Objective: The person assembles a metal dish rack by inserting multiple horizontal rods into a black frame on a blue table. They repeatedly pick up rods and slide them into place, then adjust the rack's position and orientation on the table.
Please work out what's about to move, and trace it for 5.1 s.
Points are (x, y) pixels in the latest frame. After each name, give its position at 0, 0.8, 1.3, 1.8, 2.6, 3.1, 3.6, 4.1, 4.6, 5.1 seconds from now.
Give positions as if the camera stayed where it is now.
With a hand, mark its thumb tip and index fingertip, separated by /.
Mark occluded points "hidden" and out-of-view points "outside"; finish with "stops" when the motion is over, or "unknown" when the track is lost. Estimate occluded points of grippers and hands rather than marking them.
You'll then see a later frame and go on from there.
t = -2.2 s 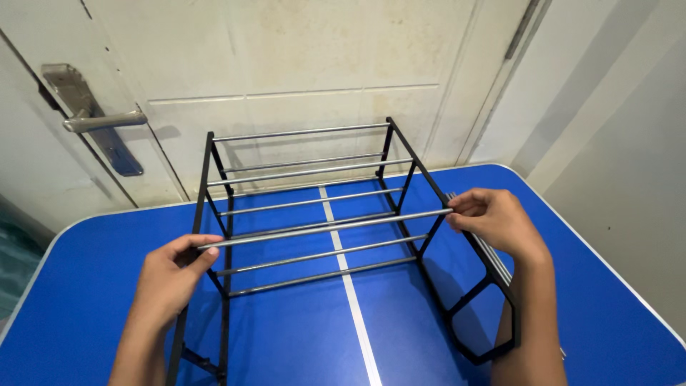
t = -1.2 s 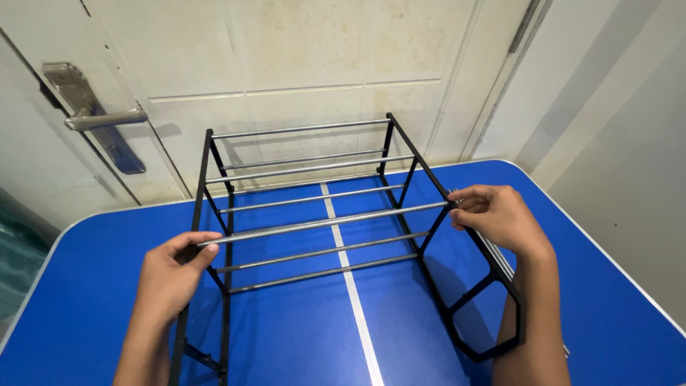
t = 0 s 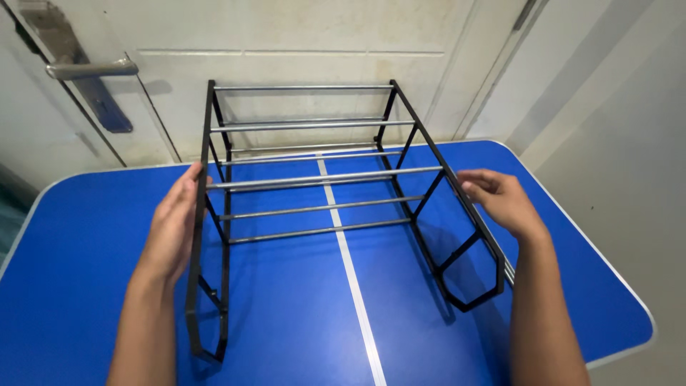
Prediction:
silver metal rod: hidden hidden (466, 223) (587, 227) (344, 264) (337, 276) (336, 277) (335, 279) (332, 286) (331, 287)
left hand: (190, 180)/(200, 165) (173, 175)/(184, 155) (153, 173)/(165, 152) (156, 216)/(165, 205) (217, 310)/(215, 300) (217, 310)/(217, 301) (218, 312)/(218, 303) (225, 309)/(221, 302) (224, 309)/(218, 302) (240, 309)/(236, 288)
right hand: (467, 187)/(460, 177) (479, 231)/(485, 235) (468, 234)/(479, 233) (587, 171)/(583, 170) (339, 271)/(333, 261) (330, 283)/(324, 277) (329, 283)/(322, 277) (328, 284)/(319, 281) (325, 295)/(316, 270) (522, 226)/(515, 229)

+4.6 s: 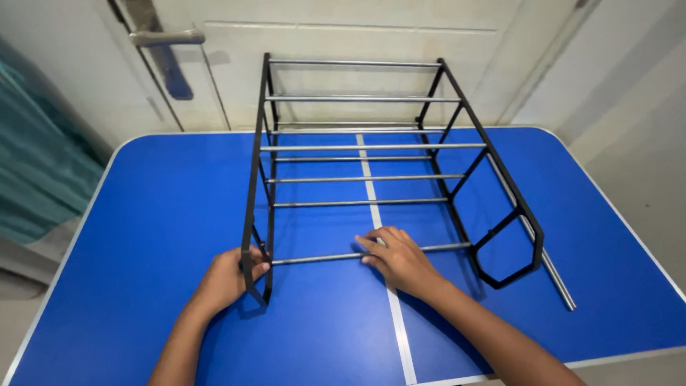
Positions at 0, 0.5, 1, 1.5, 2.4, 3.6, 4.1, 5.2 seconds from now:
silver metal rod: hidden hidden hidden hidden hidden hidden (513, 219) (410, 245)
left hand: (266, 267)/(261, 261) (282, 268)/(278, 249) (282, 268)/(280, 260) (282, 270)/(279, 262) (282, 270)/(281, 264) (288, 275)/(285, 248) (277, 267)/(275, 239) (264, 251)/(263, 236)
right hand: (363, 263)/(356, 238) (577, 211)/(569, 213) (476, 257)/(472, 247) (477, 257)/(475, 247) (477, 254)/(476, 248) (498, 252)/(510, 242) (521, 249)/(533, 244) (437, 250)/(436, 240)

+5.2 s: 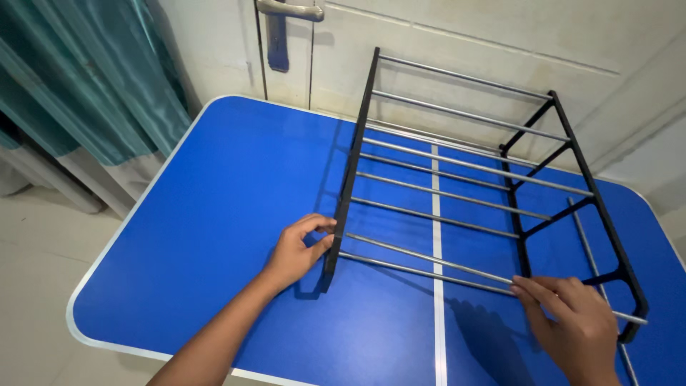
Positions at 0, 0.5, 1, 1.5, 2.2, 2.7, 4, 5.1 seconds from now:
silver metal rod: (488, 276) (477, 270) (464, 271) (460, 270) (453, 267) (450, 263) (436, 262) (440, 265)
right hand: (516, 289)/(520, 278) (510, 280)/(514, 274) (500, 284)/(502, 274) (496, 283)/(498, 275) (487, 280)/(486, 270) (526, 294)/(532, 289) (556, 300)/(550, 285) (554, 300)/(551, 285)

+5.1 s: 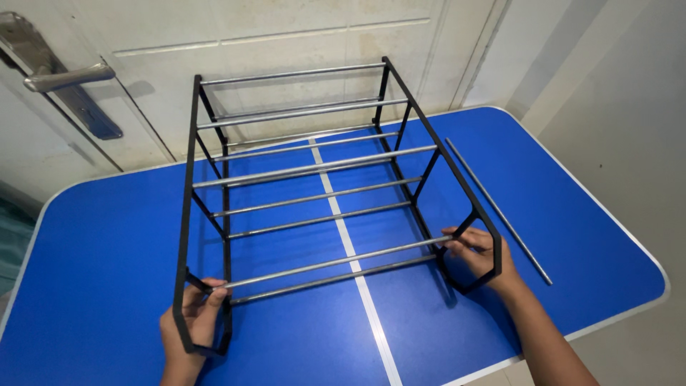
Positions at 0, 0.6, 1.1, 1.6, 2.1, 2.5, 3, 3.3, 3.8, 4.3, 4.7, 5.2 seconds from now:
black metal dish rack frame: (319, 189) (320, 192) (316, 186) (284, 200) (268, 201) (266, 202) (273, 202) (273, 202) (288, 202) (304, 194) stops
silver metal rod: (339, 262) (324, 264) stops
silver metal rod: (497, 210) (493, 212) (503, 215) (419, 205) (384, 243) (377, 247) (376, 246) (372, 239) (344, 234) (335, 238) (330, 242) (332, 247)
left hand: (222, 289)/(219, 281) (188, 291)/(200, 276) (174, 288)/(190, 268) (168, 338)/(151, 265) (171, 329)/(162, 266) (171, 331)/(163, 268) (170, 326)/(165, 266) (176, 325)/(168, 265) (173, 324)/(166, 264) (182, 322)/(170, 269) (174, 326)/(163, 272) (167, 320)/(162, 273)
right hand: (450, 243)/(444, 230) (507, 227)/(509, 213) (503, 215)/(504, 211) (468, 221)/(474, 216) (418, 247)/(418, 237) (400, 250)/(402, 241) (402, 252)/(402, 241) (407, 239)/(401, 230) (372, 235)/(371, 229) (446, 228)/(462, 197) (470, 220)/(474, 205) (475, 218)/(476, 205)

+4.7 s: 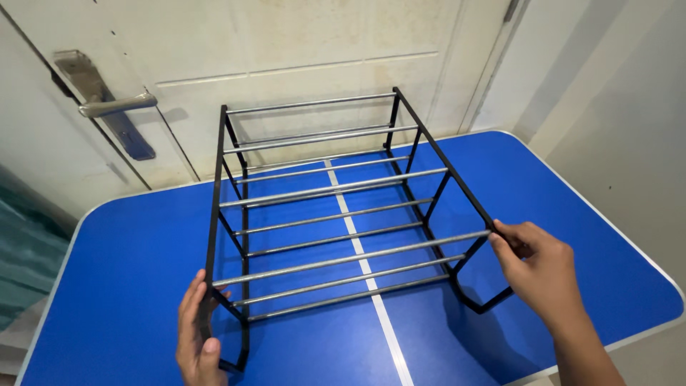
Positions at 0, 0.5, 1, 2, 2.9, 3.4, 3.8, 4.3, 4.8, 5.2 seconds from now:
left hand: (212, 335)/(201, 284) (206, 329)/(200, 284) (208, 327)/(201, 287) (206, 327)/(196, 291) (208, 328)/(195, 293) (208, 329)/(195, 293) (211, 330)/(198, 294) (207, 335)/(193, 296) (208, 341)/(192, 302) (209, 347)/(192, 306)

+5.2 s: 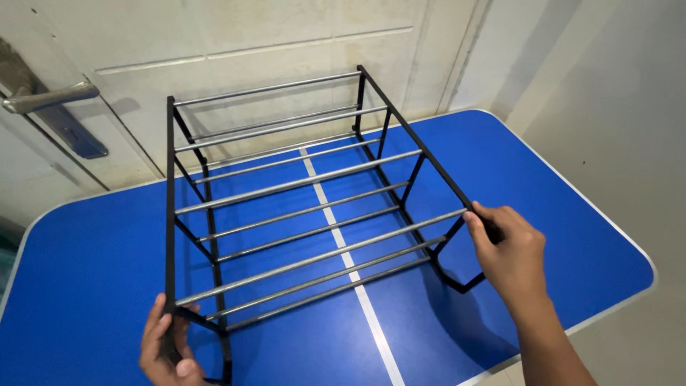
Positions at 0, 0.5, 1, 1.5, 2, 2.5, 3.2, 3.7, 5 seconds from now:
black metal dish rack frame: (308, 203) (310, 203) (309, 205) (307, 205) (306, 204) (307, 204) (311, 203) (306, 207) (297, 185)
left hand: (185, 358)/(163, 316) (187, 354)/(167, 312) (187, 353)/(170, 316) (183, 355)/(166, 316) (181, 352)/(166, 316) (182, 352)/(167, 316) (185, 354)/(169, 311) (121, 330)/(144, 289) (178, 157)/(190, 147)
right hand: (466, 214)/(474, 203) (466, 219)/(476, 204) (452, 217)/(480, 208) (447, 222)/(463, 200) (453, 218)/(460, 205) (455, 217)/(460, 205) (463, 232)/(466, 198) (502, 212)/(458, 195) (378, 87)/(363, 77)

